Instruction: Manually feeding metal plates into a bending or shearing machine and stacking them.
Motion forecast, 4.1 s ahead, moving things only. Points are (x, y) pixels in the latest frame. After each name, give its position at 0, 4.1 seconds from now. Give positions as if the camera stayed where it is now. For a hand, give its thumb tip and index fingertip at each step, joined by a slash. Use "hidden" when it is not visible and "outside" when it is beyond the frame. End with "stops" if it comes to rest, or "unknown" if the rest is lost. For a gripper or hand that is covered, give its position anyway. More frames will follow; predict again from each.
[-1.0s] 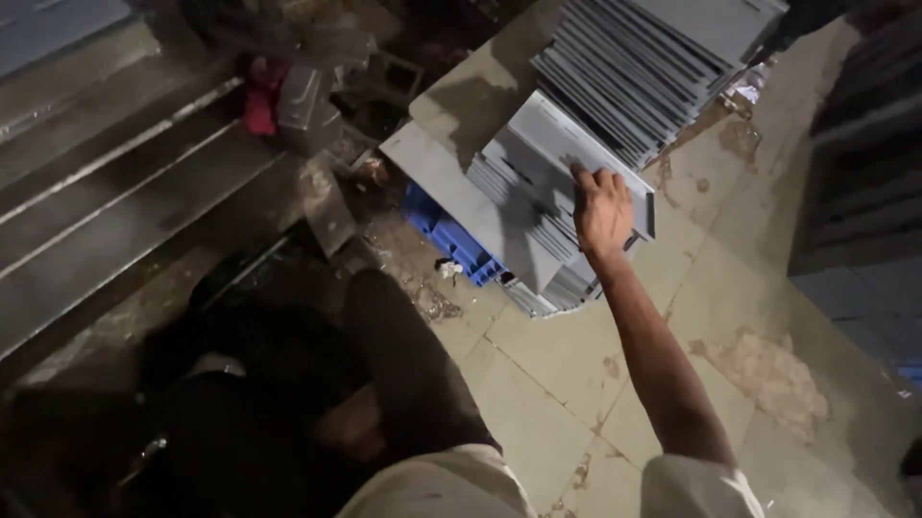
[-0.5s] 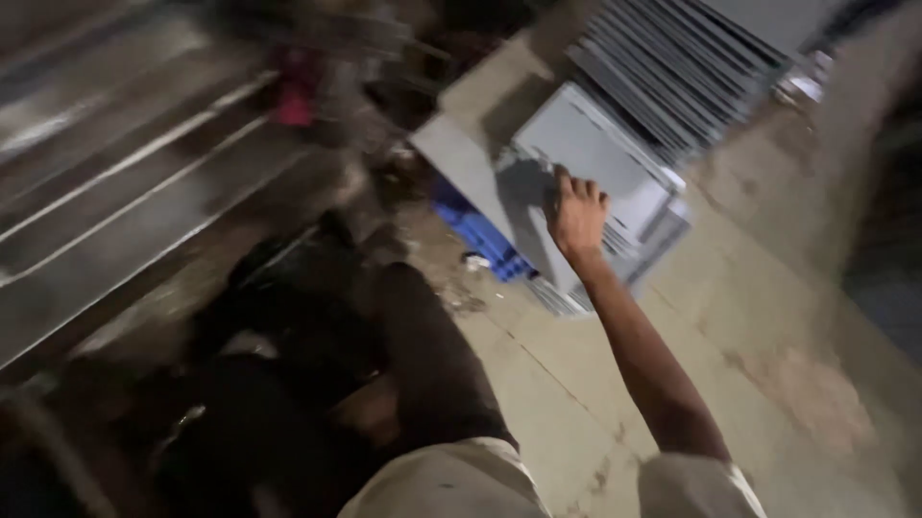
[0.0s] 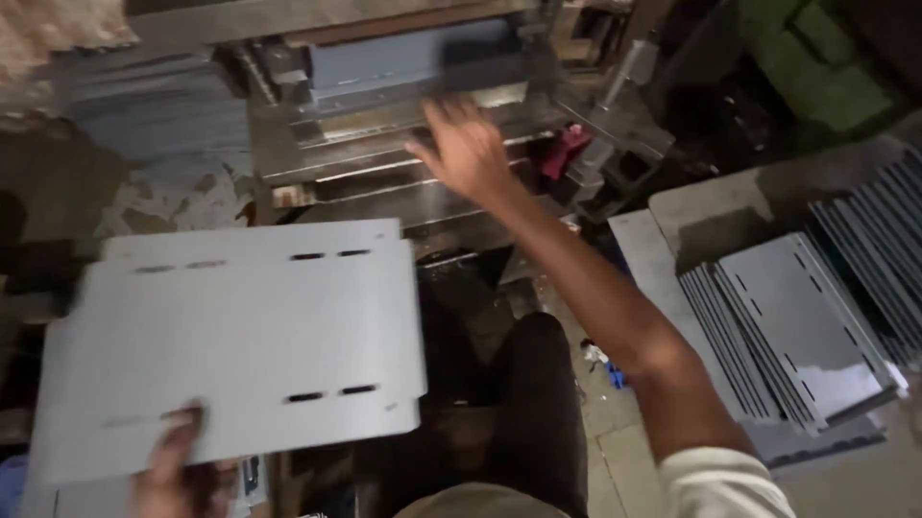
right hand: (414, 149)/(427, 101) (446, 181)/(457, 147)

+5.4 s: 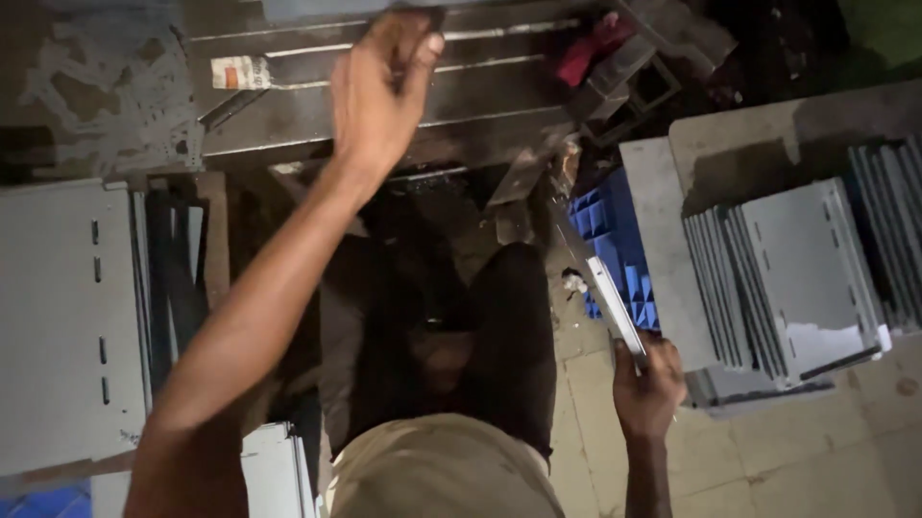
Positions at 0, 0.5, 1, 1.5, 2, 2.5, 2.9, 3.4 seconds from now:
grey slotted metal plate: (598, 281) (571, 273) (600, 288) (845, 269) (797, 220) (747, 240) stops
grey slotted metal plate: (339, 9) outside outside outside hidden hidden hidden hidden
right hand: (620, 338)/(633, 329) (598, 327)/(611, 317) (621, 348)/(632, 335) (814, 293)/(820, 278) (796, 301)/(823, 303) (781, 301)/(775, 325) (780, 314)/(774, 326) (781, 318)/(798, 307)

